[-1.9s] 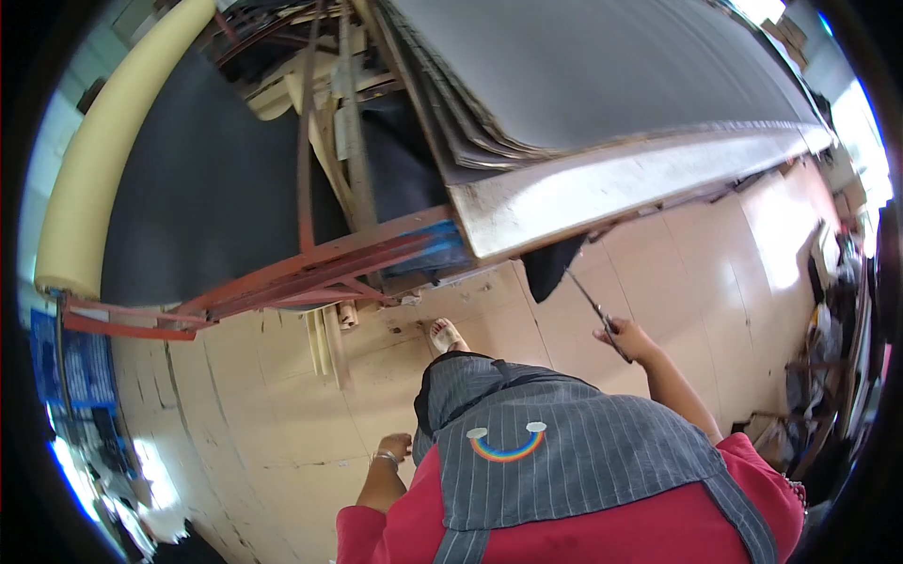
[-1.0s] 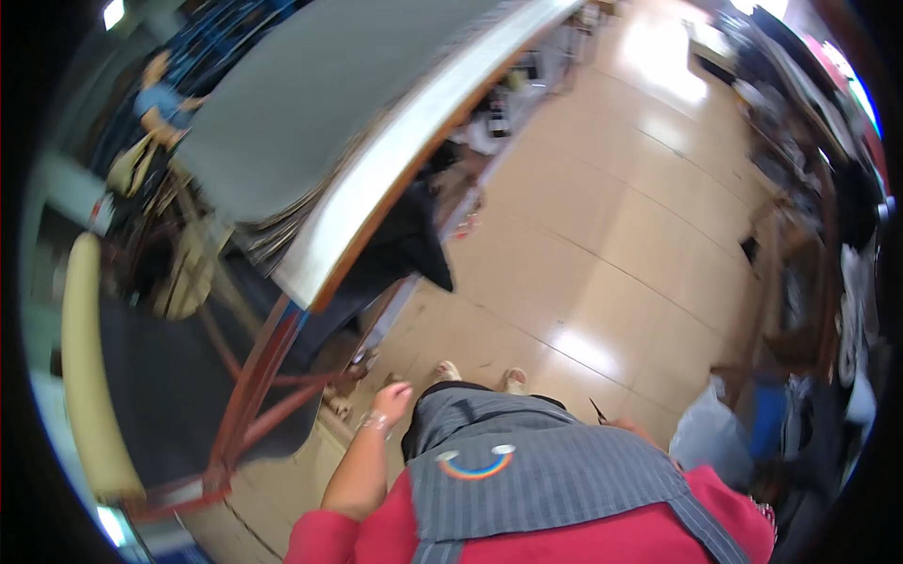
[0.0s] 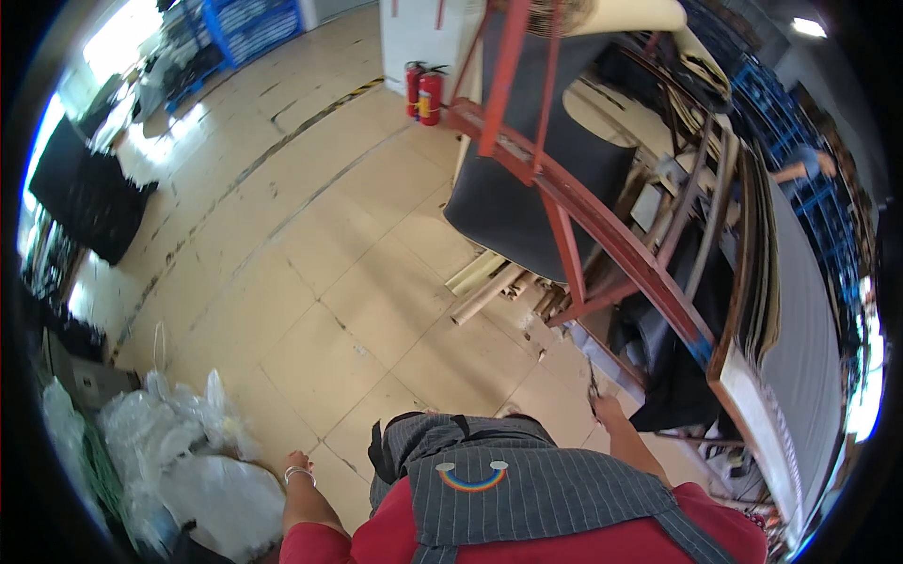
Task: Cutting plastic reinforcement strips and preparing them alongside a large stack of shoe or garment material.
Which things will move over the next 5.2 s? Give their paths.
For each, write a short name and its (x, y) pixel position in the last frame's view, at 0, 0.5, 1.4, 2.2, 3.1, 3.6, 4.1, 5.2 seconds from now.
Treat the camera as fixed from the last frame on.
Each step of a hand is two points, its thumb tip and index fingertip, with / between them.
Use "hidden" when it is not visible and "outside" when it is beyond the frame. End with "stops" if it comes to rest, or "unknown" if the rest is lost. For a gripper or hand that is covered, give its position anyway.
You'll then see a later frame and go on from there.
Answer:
large black metal scissors: (593, 388) (515, 296) (484, 259) (515, 190) (506, 232) (501, 242) (495, 229) (486, 286)
translucent white plastic strip: hidden hidden hidden (468, 228) (468, 228) (469, 229) (432, 223) (365, 279)
translucent white plastic strip: hidden hidden hidden hidden hidden hidden (475, 244) (419, 341)
black sheet with tan backing: (522, 190) (522, 190) (522, 190) (499, 162) (535, 203) (528, 203) (493, 196) (485, 196)
left hand: (301, 449)/(305, 447) (401, 418)/(402, 420) (462, 303)/(462, 302) (496, 290)/(497, 291) (479, 283)/(480, 279) (482, 280)/(483, 281) (479, 292)/(482, 293) (382, 343)/(389, 340)
right hand: (586, 402)/(595, 406) (515, 306)/(533, 313) (489, 264)/(501, 263) (520, 192)/(525, 192) (512, 241)/(517, 237) (504, 250)/(508, 248) (494, 235)/(497, 238) (483, 292)/(492, 297)

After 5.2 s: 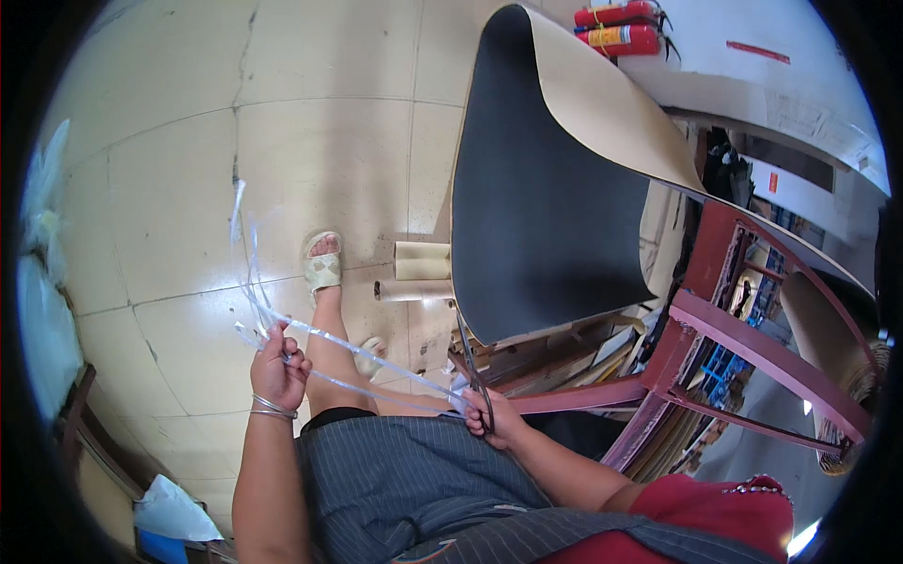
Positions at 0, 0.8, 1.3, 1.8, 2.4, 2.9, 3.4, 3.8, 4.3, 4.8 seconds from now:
large black metal scissors: (476, 381) (482, 491) outside outside outside outside outside outside outside outside
translucent white plastic strip: (332, 338) outside hidden outside outside outside outside outside outside outside
translucent white plastic strip: (332, 379) (339, 519) outside outside outside outside outside outside outside outside
left hand: (271, 326)/(285, 319) (301, 546)/(319, 506) outside outside outside outside outside outside outside outside
right hand: (467, 389)/(470, 400) (467, 502)/(461, 502) outside outside outside outside outside outside outside outside

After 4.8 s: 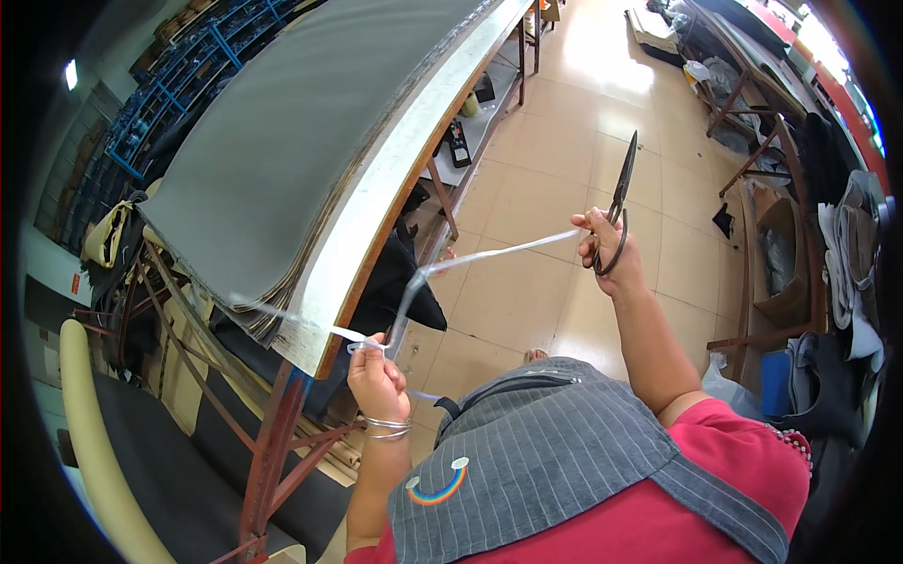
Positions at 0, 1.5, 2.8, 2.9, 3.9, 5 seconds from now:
large black metal scissors: (618, 204) (717, 229) (679, 320) (683, 285) hidden (483, 119)
translucent white plastic strip: (353, 337) (283, 346) (459, 64) (456, 66) hidden hidden
translucent white plastic strip: (473, 258) (672, 228) (673, 308) (677, 276) (508, 100) (474, 99)
left hand: (370, 341)/(381, 339) (233, 280)/(240, 271) (451, 32)/(451, 37) (452, 33)/(449, 38) unknown
right hand: (594, 211)/(592, 218) (711, 211)/(709, 212) (672, 296)/(668, 309) (671, 257)/(668, 270) (465, 89)/(462, 93) (483, 121)/(488, 122)

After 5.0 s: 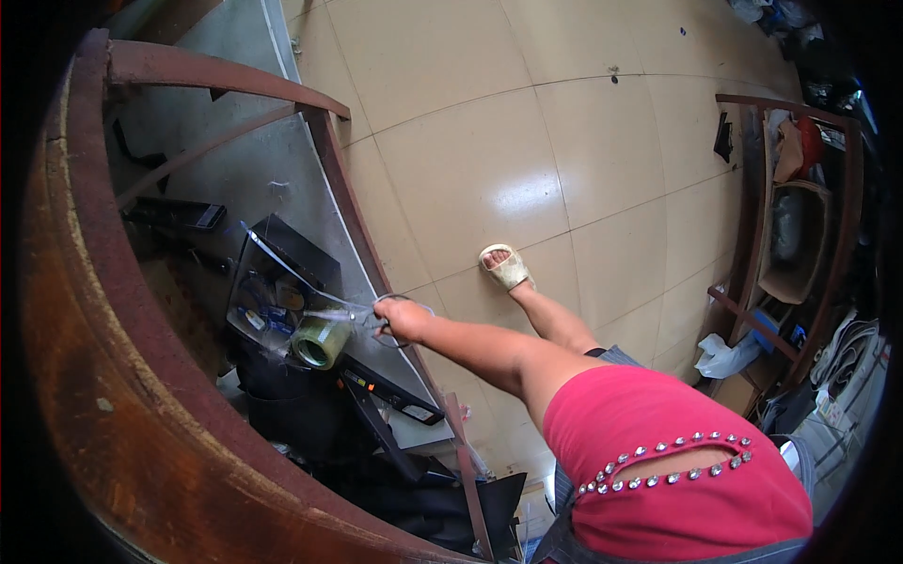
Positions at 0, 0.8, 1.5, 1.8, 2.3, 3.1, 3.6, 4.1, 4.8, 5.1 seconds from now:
large black metal scissors: (367, 317) hidden hidden (589, 384) (551, 541) outside outside outside outside outside
translucent white plastic strip: (293, 271) (227, 312) hidden hidden hidden hidden hidden hidden hidden hidden
right hand: (375, 330)/(380, 314) (229, 437)/(208, 433) (502, 349)/(486, 350) (604, 382)/(595, 372) (560, 535)/(558, 535) outside outside outside outside outside

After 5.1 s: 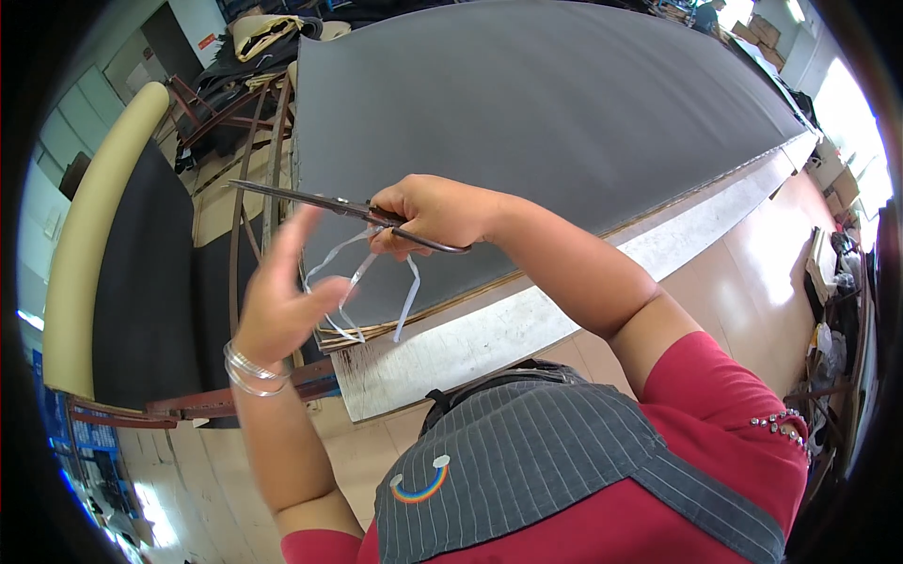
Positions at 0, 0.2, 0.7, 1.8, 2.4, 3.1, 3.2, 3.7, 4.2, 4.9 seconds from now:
large black metal scissors: (360, 211) (368, 176) (425, 108) (462, 244) (428, 314) (459, 261) (450, 264) (428, 258) (426, 268) (425, 293)
translucent white plastic strip: (353, 268) (380, 245) (440, 222) (317, 266) (276, 355) (354, 390) (373, 390) (427, 363) (416, 352) (415, 354)
left hand: (346, 282)/(315, 213) (426, 256)/(414, 225) (461, 215)/(463, 238) (304, 248)/(332, 268) (266, 359)/(328, 348) (357, 378)/(388, 380) (381, 373)/(408, 371) (440, 358)/(450, 352) (438, 353)/(440, 349) (428, 350)/(425, 346)
right hand: (379, 247)/(387, 243) (397, 227)/(400, 223) (423, 172)/(421, 169) (510, 225)/(465, 312) (471, 265)/(437, 383) (469, 277)/(465, 314) (453, 311)/(450, 321) (434, 326)/(421, 310) (437, 335)/(426, 309) (442, 337)/(428, 314)

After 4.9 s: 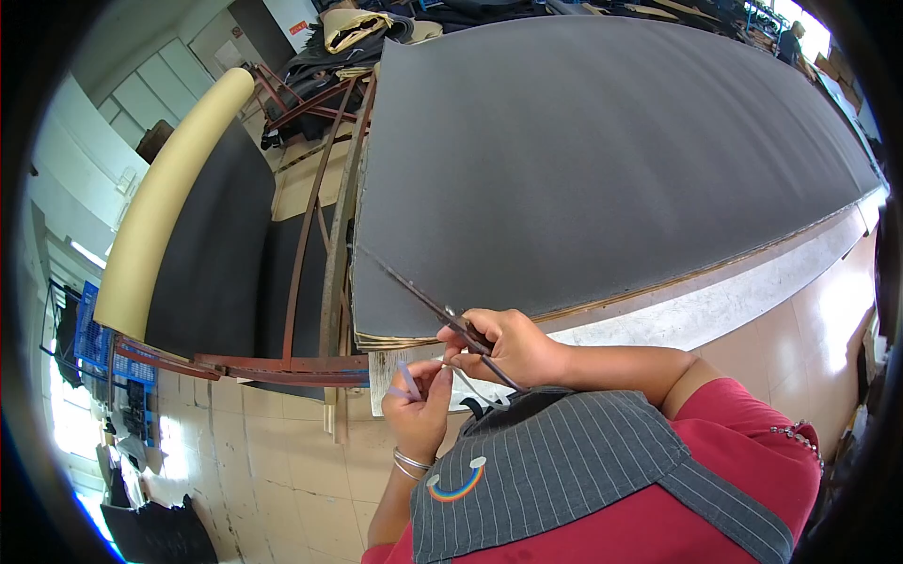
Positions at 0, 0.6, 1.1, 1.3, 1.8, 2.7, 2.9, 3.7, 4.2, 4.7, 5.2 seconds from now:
large black metal scissors: (451, 320) (454, 312) (438, 333) (434, 338) (455, 306) (462, 299) (454, 303) (466, 302) (500, 339) (499, 338) (498, 323)
translucent white plastic strip: (430, 372) (429, 371) (431, 366) (437, 365) (431, 363) (418, 369) (420, 375) (440, 368) (438, 355) (438, 356) (441, 346)
left hand: (444, 371)/(443, 366) (435, 369)/(434, 363) (442, 366)/(439, 358) (447, 366)/(441, 363) (442, 365)/(442, 359) (440, 358)/(441, 353) (439, 359)/(437, 358) (459, 356)/(460, 360) (446, 338)/(444, 349) (447, 335)/(443, 348) (454, 336)/(463, 339)
right hand: (457, 364)/(451, 339) (461, 349)/(471, 332) (459, 364)/(449, 330) (462, 363)/(449, 332) (462, 344)/(469, 328) (458, 353)/(461, 329) (456, 350)/(461, 332) (466, 334)/(472, 326) (517, 359)/(530, 344) (520, 355)/(532, 339) (524, 334)/(531, 315)

